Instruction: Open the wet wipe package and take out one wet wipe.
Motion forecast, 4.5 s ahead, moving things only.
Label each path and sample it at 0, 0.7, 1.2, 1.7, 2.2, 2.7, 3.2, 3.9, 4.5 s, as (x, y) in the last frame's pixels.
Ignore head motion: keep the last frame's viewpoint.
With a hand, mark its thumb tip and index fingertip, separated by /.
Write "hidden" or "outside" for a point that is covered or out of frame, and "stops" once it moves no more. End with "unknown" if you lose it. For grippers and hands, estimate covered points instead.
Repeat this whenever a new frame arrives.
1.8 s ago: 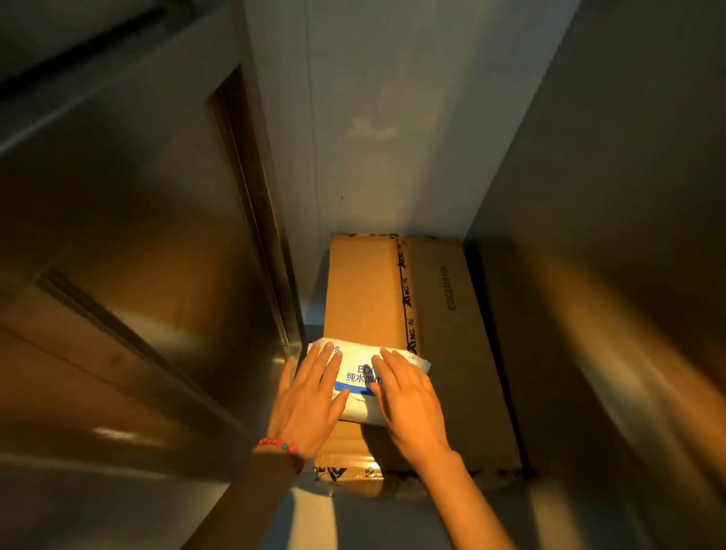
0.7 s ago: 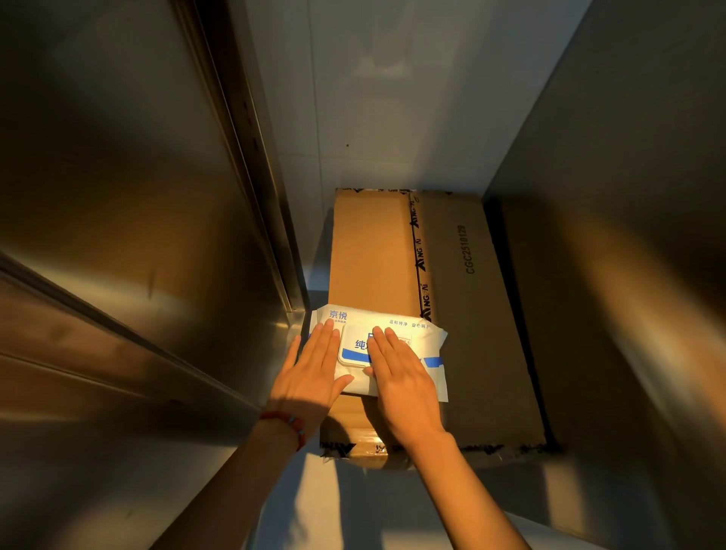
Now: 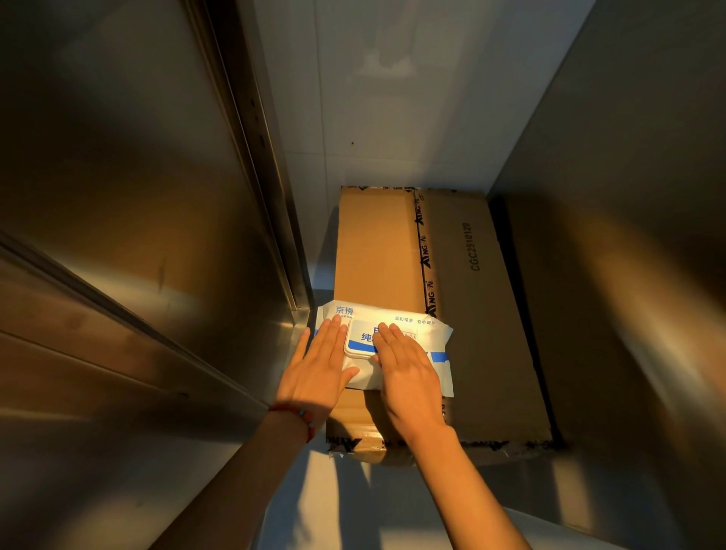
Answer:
left hand: (358, 360)/(346, 315) (357, 363)/(345, 314) (349, 385)/(336, 332) (348, 378)/(339, 327) (346, 381)/(336, 333) (350, 384)/(338, 338) (350, 372)/(339, 335) (366, 352)/(354, 304) (366, 353)/(355, 306)
right hand: (376, 393)/(381, 345) (377, 376)/(379, 332) (376, 364)/(379, 321) (375, 350)/(384, 299) (361, 308)/(391, 271) (359, 338)/(384, 292) (366, 338)/(387, 298) (366, 341)/(385, 301) (355, 341)/(374, 310)

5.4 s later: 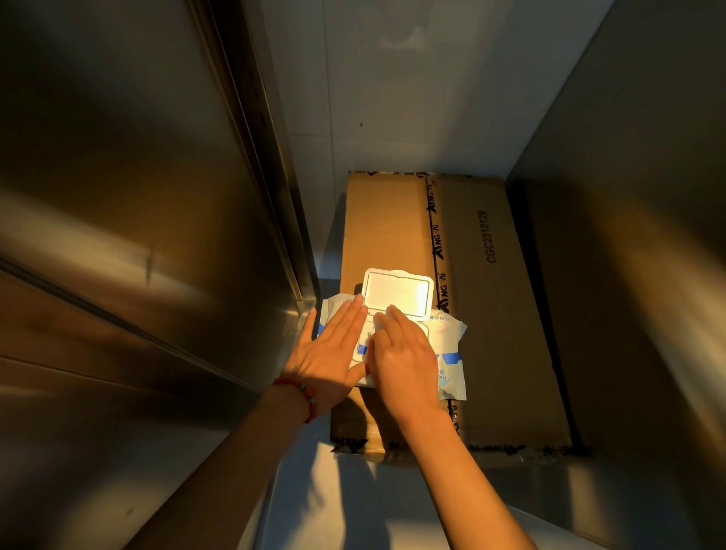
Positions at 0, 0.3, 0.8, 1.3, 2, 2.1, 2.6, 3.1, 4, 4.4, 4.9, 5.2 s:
right hand: (371, 373)/(380, 342) (374, 372)/(385, 340) (407, 381)/(417, 347) (424, 383)/(423, 355) (448, 381)/(450, 348) (450, 381)/(453, 347) (439, 354)/(448, 346) (446, 369)/(444, 345) (446, 373)/(448, 354) (460, 370)/(463, 355) (423, 371)/(427, 346) (398, 378)/(392, 341)

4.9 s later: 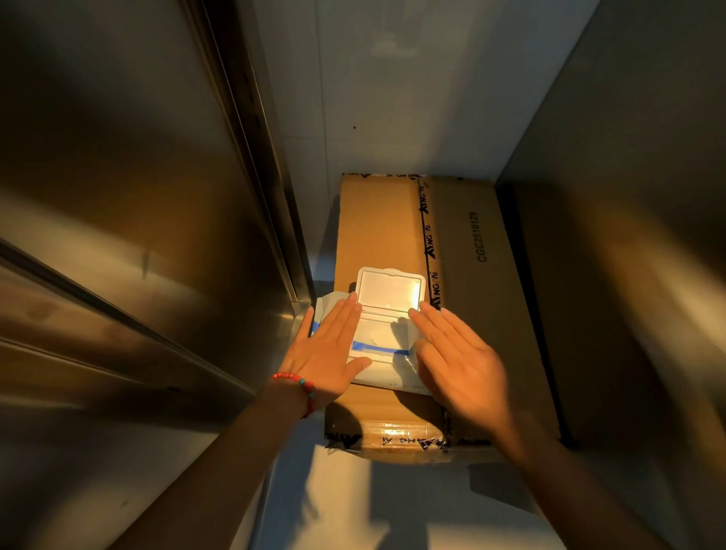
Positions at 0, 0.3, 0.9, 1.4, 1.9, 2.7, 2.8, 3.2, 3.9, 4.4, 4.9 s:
right hand: (415, 366)/(418, 341) (391, 373)/(384, 337) (393, 396)/(388, 342) (400, 383)/(392, 340) (394, 397)/(392, 356) (395, 392)/(395, 346) (394, 386)/(397, 344) (390, 357)/(389, 326) (386, 382)/(395, 350) (377, 368)/(386, 348) (373, 365)/(384, 343)

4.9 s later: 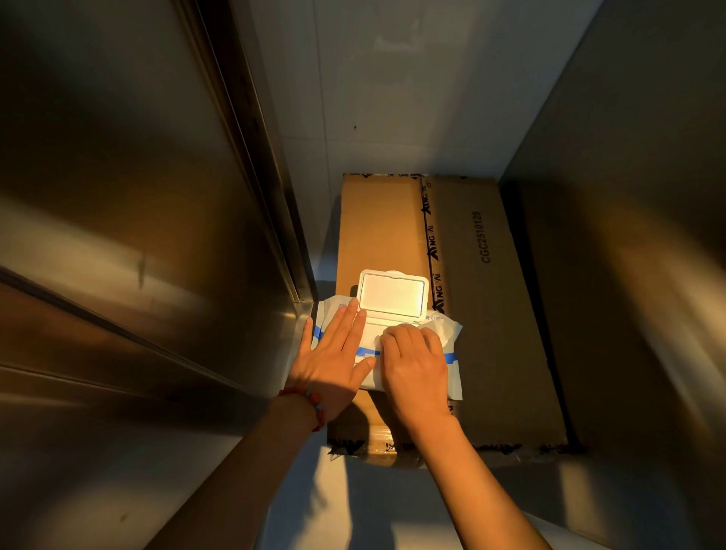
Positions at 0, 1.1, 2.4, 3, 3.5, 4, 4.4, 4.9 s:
white wet wipe: hidden hidden (384, 342) (383, 348) (385, 353) (389, 350) (397, 347) (416, 355)
right hand: (376, 369)/(386, 348) (376, 359)/(389, 332) (375, 370)/(382, 339) (375, 365)/(384, 345) (391, 350)/(391, 339) (402, 348)/(405, 333) (407, 354)/(415, 333) (420, 330)/(425, 315)

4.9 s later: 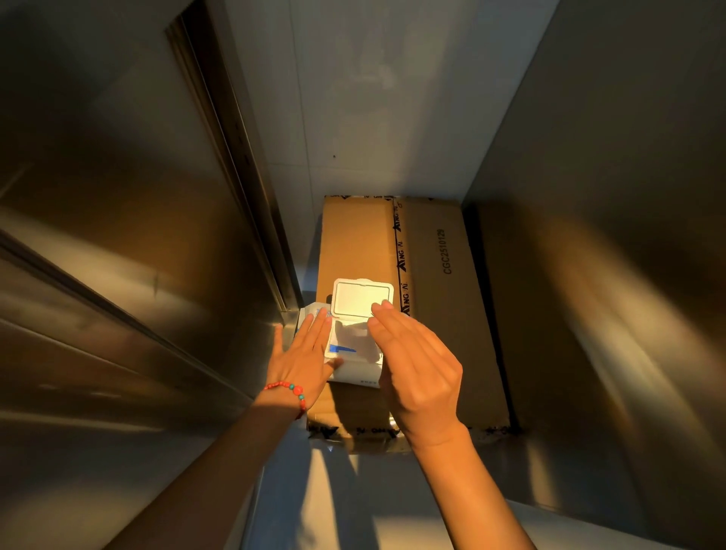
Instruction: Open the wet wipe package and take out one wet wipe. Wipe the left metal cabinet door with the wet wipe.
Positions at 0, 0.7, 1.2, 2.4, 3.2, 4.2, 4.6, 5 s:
white wet wipe: (368, 344) (374, 370) (444, 432) outside hidden hidden hidden hidden
left hand: (340, 348)/(329, 307) (340, 355)/(322, 295) (409, 403)/(421, 361) outside outside unknown
right hand: (372, 325)/(375, 313) (389, 355)/(402, 324) (449, 405)/(444, 368) outside unknown

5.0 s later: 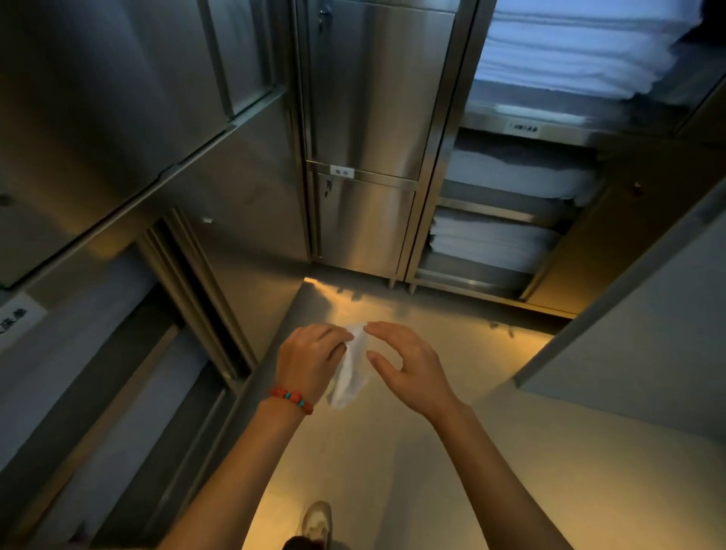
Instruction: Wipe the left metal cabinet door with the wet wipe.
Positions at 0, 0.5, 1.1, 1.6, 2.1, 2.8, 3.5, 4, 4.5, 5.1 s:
white wet wipe: (351, 366) (353, 302) (372, 250) (412, 209) (407, 181) (368, 127) (361, 105) (361, 88) (355, 73) (339, 43)
left hand: (342, 343)/(348, 345) (362, 271)/(359, 282) (374, 234)/(372, 238) (405, 207)/(404, 195) (401, 183)/(402, 169) (362, 139)/(365, 123) (356, 106)/(356, 96) (358, 104)/(356, 84) (352, 81)/(349, 68) (343, 41)/(334, 38)
right hand: (371, 350)/(366, 323) (366, 296)/(367, 286) (386, 258)/(384, 248) (419, 196)/(416, 199) (409, 174)/(408, 168) (369, 120)/(370, 115) (365, 111)/(364, 99) (362, 94)/(364, 84) (356, 81)/(358, 68) (342, 33)/(340, 40)

